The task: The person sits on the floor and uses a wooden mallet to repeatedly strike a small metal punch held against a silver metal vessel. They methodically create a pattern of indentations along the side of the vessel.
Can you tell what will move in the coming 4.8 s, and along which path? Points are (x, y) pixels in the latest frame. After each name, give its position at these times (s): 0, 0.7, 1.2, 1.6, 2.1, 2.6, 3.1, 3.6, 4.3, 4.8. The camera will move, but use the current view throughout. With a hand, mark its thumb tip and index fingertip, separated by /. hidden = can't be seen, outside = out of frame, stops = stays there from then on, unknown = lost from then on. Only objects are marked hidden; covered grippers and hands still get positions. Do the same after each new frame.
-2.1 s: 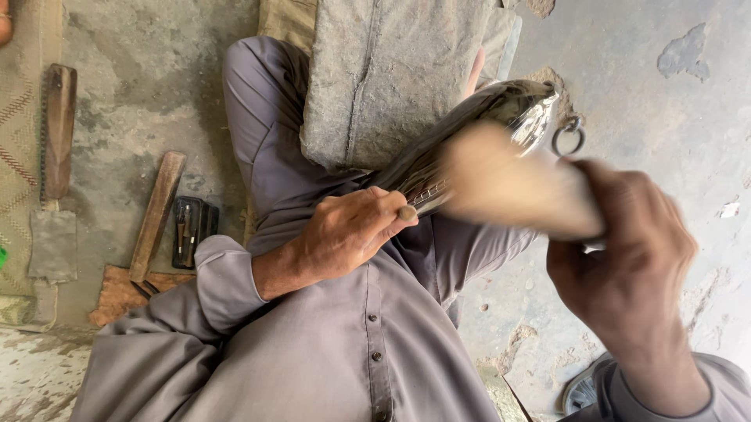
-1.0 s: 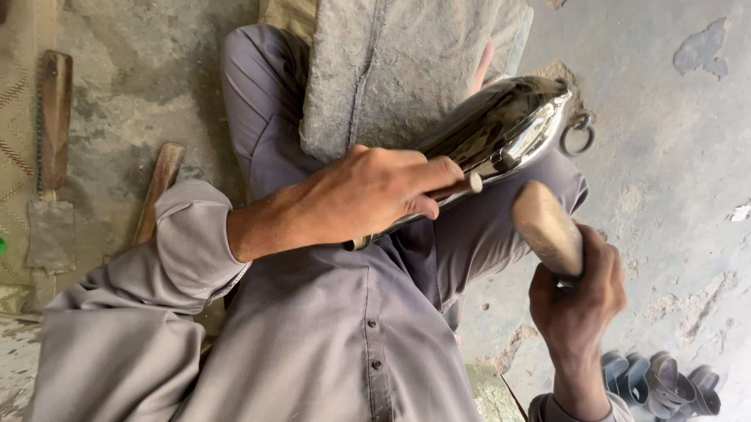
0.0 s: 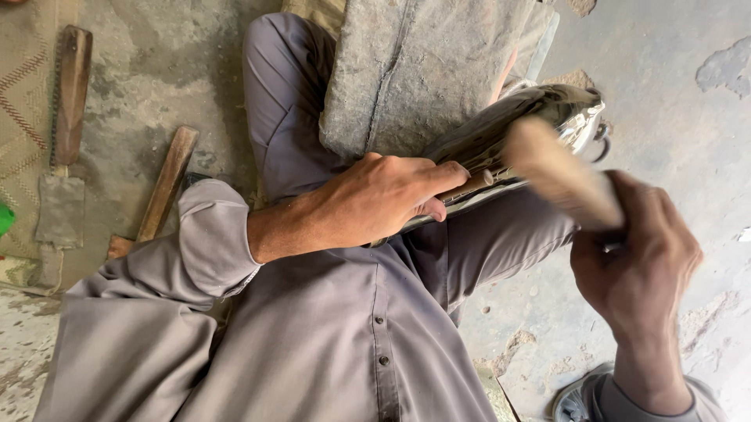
wooden mallet: (575, 185) (572, 237) (645, 254) (568, 260) (717, 258) (742, 176) (729, 87) outside outside (626, 264)
small metal punch: (469, 184) (435, 219) (434, 122) (563, 48) (651, 110) (632, 118) (610, 75) (601, 66) (623, 101) (588, 180)
left hand: (441, 208)/(460, 175) (433, 235)/(435, 206) (446, 157)/(443, 127) (555, 98)/(563, 64) (611, 144)/(663, 98) (589, 142)/(651, 108) (585, 118)/(592, 90) (583, 111)/(559, 90) (582, 148)/(589, 109) (561, 148)/(588, 170)
right hand: (594, 216)/(616, 175) (597, 217)/(605, 204) (582, 262)/(612, 249) (526, 257)/(535, 256) (617, 265)/(665, 257) (686, 220)/(733, 196) (692, 167)/(733, 124) (702, 169)/(742, 131) (694, 233)/outside (622, 255)/(656, 263)

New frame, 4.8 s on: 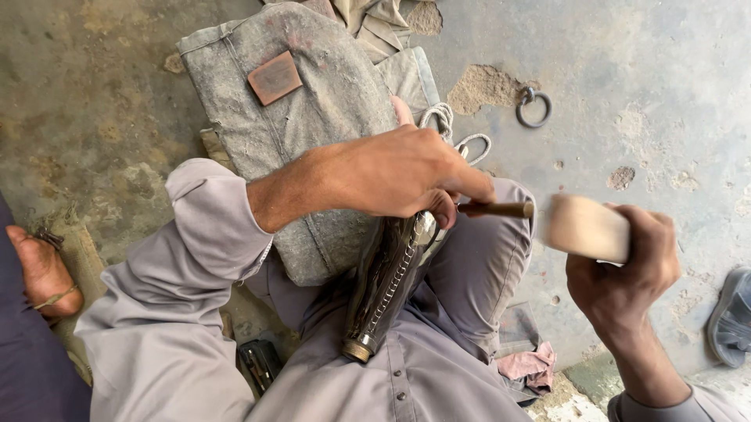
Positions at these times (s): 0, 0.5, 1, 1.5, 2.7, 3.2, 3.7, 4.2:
wooden mallet: (596, 231) (654, 102) (607, 55) (650, 71) (583, 214) (553, 127) (577, 35) (588, 68)
small metal punch: (487, 210) (461, 148) (426, 132) (425, 128) (478, 212) (457, 151) (417, 146) (437, 145)
left hand: (449, 199)/(481, 202) (452, 195)/(454, 161) (437, 177)/(419, 161) (440, 171)/(425, 154) (447, 212)/(478, 200) (449, 198)/(450, 161) (430, 184)/(414, 162) (444, 191)/(434, 159)
right hand: (587, 224)/(621, 216) (608, 157)/(637, 115) (603, 125)/(602, 72) (622, 139)/(642, 96) (590, 194)/(613, 184) (587, 162)/(590, 136) (589, 113)/(584, 70) (584, 141)/(630, 105)

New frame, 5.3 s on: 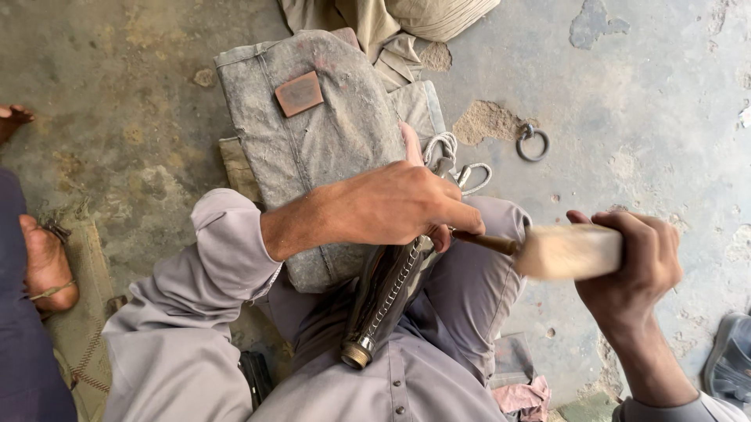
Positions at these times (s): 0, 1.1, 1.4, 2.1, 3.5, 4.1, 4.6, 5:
wooden mallet: (577, 252) (594, 90) (552, 152) (590, 140) (585, 178) (575, 122) (565, 244) (534, 255)
small metal punch: (479, 239) (436, 171) (431, 177) (450, 175) (449, 196) (428, 185) (358, 222) (370, 219)
silver metal vessel: (399, 265) (399, 265) (399, 265) (399, 265) (399, 265) (399, 265) (410, 244) (419, 232)
left hand: (439, 222)/(478, 225) (443, 215)/(425, 187) (439, 217)/(421, 190) (453, 218)/(436, 190) (445, 229)/(450, 196) (437, 226)/(424, 194) (361, 226)/(361, 227) (375, 216)/(373, 194)
right hand: (565, 222)/(605, 217) (567, 167)/(607, 139) (583, 166)/(609, 134) (587, 195)/(618, 175) (581, 193)/(624, 181) (590, 177)/(617, 159) (507, 274)/(514, 269) (492, 273)/(500, 266)

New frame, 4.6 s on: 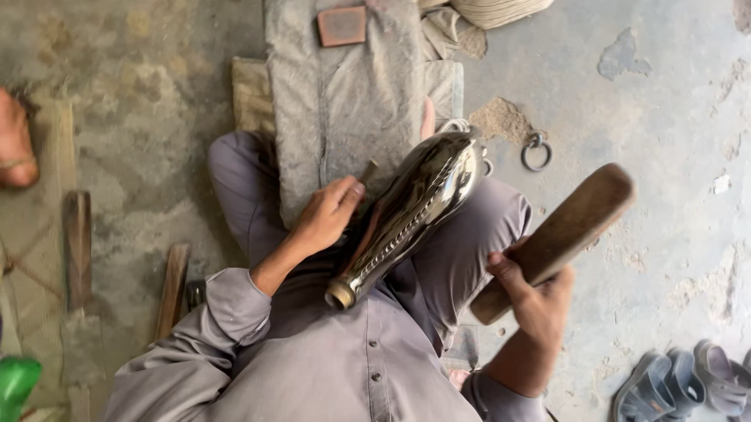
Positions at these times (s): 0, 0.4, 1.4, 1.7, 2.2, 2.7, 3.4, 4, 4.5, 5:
wooden mallet: (556, 241) (524, 246) (524, 239) (519, 237) (555, 205) (663, 167) (576, 331) (541, 248) (583, 245) (575, 171)
small metal punch: (364, 176) (376, 176) (354, 195) (399, 147) (452, 163) (452, 170) (465, 246) (451, 180) (449, 209) (421, 169)
silver metal vessel: (408, 211) (420, 203) (389, 231) stops
left hand: (367, 179)/(365, 182) (385, 172)/(384, 154) (366, 203)/(360, 186) (412, 188)/(405, 157) (451, 202)/(459, 159) (445, 204)/(450, 166) (442, 227)/(462, 234) (429, 219)/(452, 188) (429, 210)/(457, 207) (422, 207)/(415, 172)
right hand: (495, 258)/(502, 255) (480, 255)/(488, 251) (479, 247)/(485, 246) (478, 245)/(487, 240) (536, 255)/(565, 213) (605, 232)/(657, 191) (543, 304)/(577, 309) (536, 286)/(561, 260) (591, 244)/(610, 225) (612, 212)/(631, 166)

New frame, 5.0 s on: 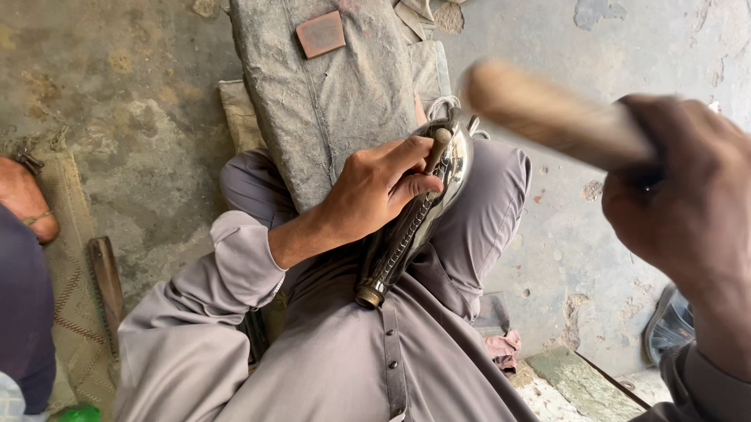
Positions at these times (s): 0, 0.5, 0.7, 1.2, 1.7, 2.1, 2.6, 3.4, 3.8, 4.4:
wooden mallet: (581, 127) (575, 172) (570, 167) (572, 162) (628, 243) (579, 294) (567, 162) (568, 166) (609, 128) (644, 201)
small metal punch: (434, 152) (437, 167) (434, 153) (451, 166) (474, 212) (457, 237) (444, 173) (414, 167) (447, 175) (462, 191)
left hand: (442, 188)/(428, 157) (441, 196)/(440, 163) (445, 190)/(431, 161) (454, 192)/(460, 149) (452, 205)/(470, 198) (442, 220)/(458, 222) (441, 200)/(448, 166) (436, 195)/(422, 171) (450, 201)/(451, 166) (450, 216)/(463, 183)
right hand: (623, 158)/(635, 113) (622, 192)/(632, 150) (610, 190)/(610, 157) (629, 168)/(625, 135) (575, 245)/(643, 234) (556, 267)/(596, 254) (638, 191)/(634, 149) (610, 188)/(614, 166) (621, 170)/(641, 130) (601, 232)/(626, 208)

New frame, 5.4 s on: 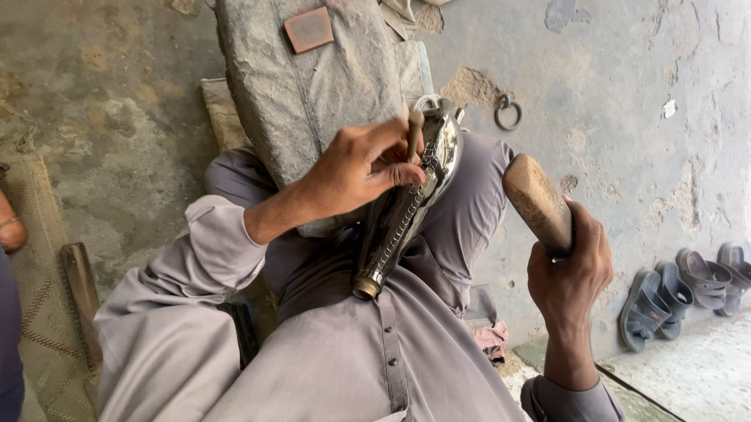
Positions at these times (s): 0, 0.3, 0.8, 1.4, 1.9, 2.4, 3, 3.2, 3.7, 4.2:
wooden mallet: (544, 209) (536, 207) (566, 218) (572, 142) (565, 159) (568, 208) (564, 248) (570, 205) (547, 191) (571, 172)
small metal punch: (413, 138) (435, 182) (440, 202) (415, 166) (426, 160) (449, 186) (458, 214) (434, 184) (422, 179) (430, 176)
left hand: (425, 176)/(415, 153) (436, 203)/(448, 172) (438, 201)/(452, 199) (428, 187)/(420, 154) (437, 190)/(432, 153) (446, 208)/(457, 178) (447, 204)/(467, 207) (434, 205)/(443, 177) (429, 199)/(431, 163) (436, 200)/(434, 165)
right hand: (554, 240)/(570, 208) (552, 214)/(550, 183) (574, 199)/(590, 176) (584, 175)/(591, 129) (616, 159)/(603, 144) (593, 206)/(597, 181) (577, 237)/(595, 227) (601, 206)/(606, 190) (591, 204)/(585, 177) (593, 185)/(589, 164)

